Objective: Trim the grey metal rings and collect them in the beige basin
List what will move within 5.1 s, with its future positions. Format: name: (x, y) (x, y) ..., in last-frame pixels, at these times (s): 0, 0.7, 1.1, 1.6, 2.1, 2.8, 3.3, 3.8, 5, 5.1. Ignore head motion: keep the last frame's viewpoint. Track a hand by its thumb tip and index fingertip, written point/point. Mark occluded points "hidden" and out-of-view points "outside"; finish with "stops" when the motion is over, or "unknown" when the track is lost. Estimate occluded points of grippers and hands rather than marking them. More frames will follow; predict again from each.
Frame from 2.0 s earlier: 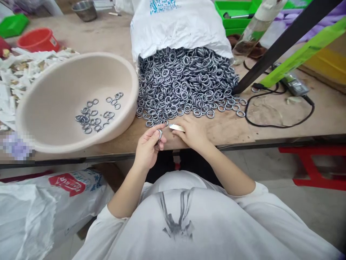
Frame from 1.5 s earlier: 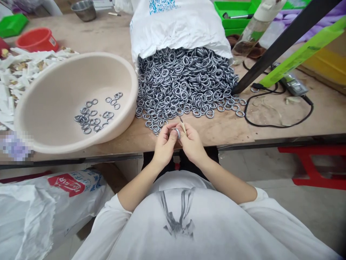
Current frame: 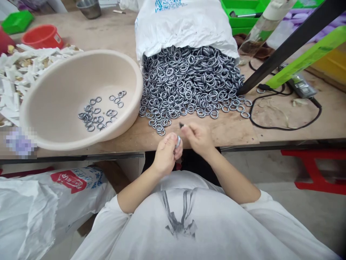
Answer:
small trimming knife with cream handle: (183, 126) (188, 119) (189, 131) (186, 131) (181, 141) (151, 123) (181, 116) (194, 121) (193, 122) (191, 124)
grey metal ring: hidden (179, 127) (177, 134) (176, 139) (175, 141) (142, 138) (152, 139) hidden hidden hidden
left hand: (179, 131)/(176, 145) (167, 126)/(168, 132) (179, 127)/(176, 137) (176, 128)/(173, 143) (174, 129)/(173, 144) (140, 129)/(145, 130) (154, 124)/(156, 132) (181, 128)/(179, 123) (182, 128)/(182, 132) (186, 129)/(185, 131)
right hand: (183, 128)/(190, 139) (177, 120)/(178, 128) (179, 130)/(174, 129) (182, 132)/(183, 138) (178, 144)/(184, 151) (152, 125)/(152, 122) (176, 119)/(178, 122) (185, 122)/(181, 126) (185, 120)/(181, 127) (183, 122)/(180, 127)

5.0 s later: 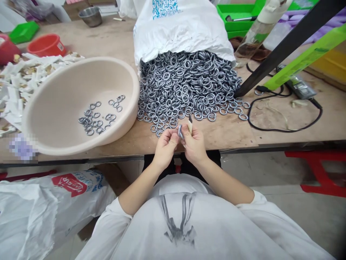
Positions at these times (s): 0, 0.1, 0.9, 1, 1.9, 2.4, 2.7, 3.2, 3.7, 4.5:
small trimming knife with cream handle: (190, 126) (187, 127) (187, 127) (187, 125) (187, 128) (178, 139) (179, 139) (185, 136) (192, 128) (184, 141)
grey metal ring: (180, 132) (180, 134) (178, 142) (175, 141) (176, 141) (170, 134) (172, 134) (176, 135) (178, 133) (176, 136)
left hand: (178, 132)/(179, 135) (182, 133)/(182, 134) (179, 136)/(178, 145) (178, 134)/(174, 146) (179, 136)/(175, 148) (173, 128)/(170, 139) (174, 129)/(171, 142) (174, 130)/(175, 146) (178, 136)/(178, 143) (178, 142)/(175, 147)
right hand: (181, 124)/(178, 130) (179, 126)/(177, 131) (181, 127)/(180, 133) (186, 126)/(185, 135) (182, 130)/(183, 133) (175, 142)/(176, 146) (176, 142)/(176, 148) (173, 147)/(175, 130) (182, 129)/(183, 136) (180, 145)/(188, 150)

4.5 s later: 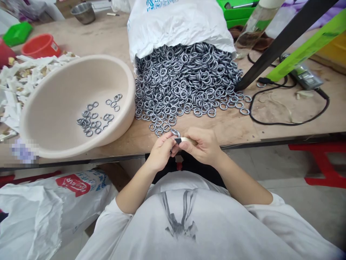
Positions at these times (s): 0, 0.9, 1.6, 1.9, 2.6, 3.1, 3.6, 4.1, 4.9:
small trimming knife with cream handle: (183, 139) (169, 126) (185, 135) (180, 138) (176, 142) (175, 141) (176, 121) (183, 133) (177, 141)
grey metal ring: (175, 134) (151, 137) hidden hidden hidden hidden hidden hidden hidden
grey metal ring: hidden hidden (176, 139) (173, 138) (171, 138) (170, 138) (157, 137) hidden hidden
left hand: (177, 140)/(174, 145) (152, 140)/(158, 130) (178, 133)/(178, 142) (173, 130)/(174, 140) (171, 130)/(169, 142) (170, 131)/(169, 143) (157, 133)/(161, 132) (172, 129)/(172, 138) (172, 130)/(171, 143)
right hand: (179, 144)/(187, 148) (166, 130)/(165, 125) (177, 146)/(176, 135) (168, 145)/(172, 135) (171, 146)/(182, 149) (170, 146)/(182, 151) (176, 123)/(176, 127) (175, 132)/(180, 131) (173, 142)/(186, 146)

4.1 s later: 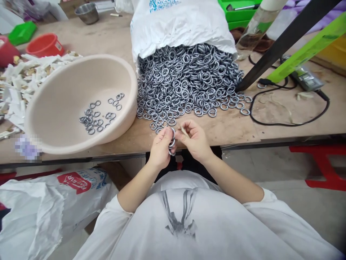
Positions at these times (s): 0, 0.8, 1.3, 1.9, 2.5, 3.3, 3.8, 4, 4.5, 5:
small trimming knife with cream handle: (184, 131) (178, 140) (174, 123) (188, 127) (180, 121) (182, 133) (181, 133) (180, 133) (176, 140) (185, 120)
grey metal ring: hidden hidden hidden (173, 134) (177, 150) hidden hidden hidden hidden hidden
grey metal ring: hidden hidden hidden hidden hidden (171, 133) (175, 135) (171, 137) (171, 136) (165, 138)
right hand: (176, 131)/(181, 130) (174, 141)/(187, 145) (171, 126)/(173, 125) (178, 129)/(181, 133) (177, 125)/(184, 134) (172, 134)/(174, 136) (173, 136)/(174, 133) (174, 136)/(178, 138) (172, 143)/(182, 148) (184, 122)/(185, 122)

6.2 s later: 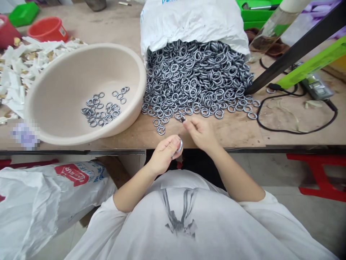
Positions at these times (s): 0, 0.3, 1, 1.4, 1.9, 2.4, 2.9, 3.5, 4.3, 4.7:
small trimming knife with cream handle: (184, 121) (180, 116) (189, 128) (184, 137) (181, 119) (188, 123) (188, 130) (183, 137) (176, 125) (180, 126)
grey metal ring: (179, 145) (162, 136) hidden hidden hidden hidden hidden hidden hidden hidden
grey metal ring: hidden hidden (177, 135) (178, 134) (166, 138) hidden hidden hidden hidden hidden
grey metal ring: hidden hidden (181, 117) (181, 117) (181, 124) (180, 132) (183, 130) (178, 132) (85, 81) hidden
left hand: (179, 134)/(176, 149) (164, 130)/(167, 133) (179, 128)/(176, 140) (180, 130)/(176, 141) (169, 133)/(171, 141) (180, 129)/(177, 128) (182, 128)/(181, 132) (180, 127)/(176, 135) (81, 88)/(71, 67) (159, 126)/(162, 122)
right hand: (181, 125)/(188, 133) (178, 119)/(179, 119) (182, 132)/(184, 133) (180, 139)/(192, 147) (179, 121)/(181, 119) (181, 124)/(180, 134) (182, 132)/(176, 128) (181, 140)/(183, 145) (170, 129)/(170, 125) (177, 128)/(175, 126)

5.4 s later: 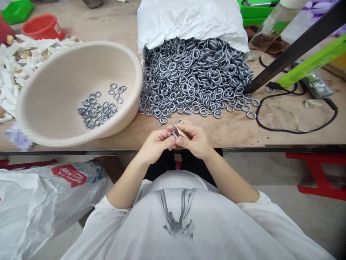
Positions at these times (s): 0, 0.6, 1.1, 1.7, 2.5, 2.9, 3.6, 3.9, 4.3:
small trimming knife with cream handle: (180, 132) (179, 139) (190, 120) (188, 120) (188, 114) (185, 123) (178, 133) (178, 134) (184, 120)
grey metal ring: (174, 135) (174, 134) (176, 142) hidden hidden hidden hidden hidden hidden
grey metal ring: (180, 122) (180, 122) (180, 122) (177, 130) (174, 130) hidden hidden hidden hidden
grey metal ring: hidden hidden hidden hidden (168, 113) (177, 122) (174, 127) (175, 127) (165, 130)
left hand: (178, 137)/(175, 142) (174, 124)/(173, 139) (179, 131)/(176, 146) (173, 123)/(174, 132) (171, 109)/(168, 119) (179, 119)/(176, 131) (175, 119)/(171, 139) (174, 119)/(172, 136) (170, 125)/(169, 138)
right hand: (175, 141)/(168, 132) (177, 142)/(181, 146) (184, 123)/(185, 129) (181, 120)/(180, 129) (182, 116)/(179, 113) (176, 124)/(171, 123) (175, 135)/(186, 143) (174, 137)/(186, 144) (177, 120)/(181, 122)

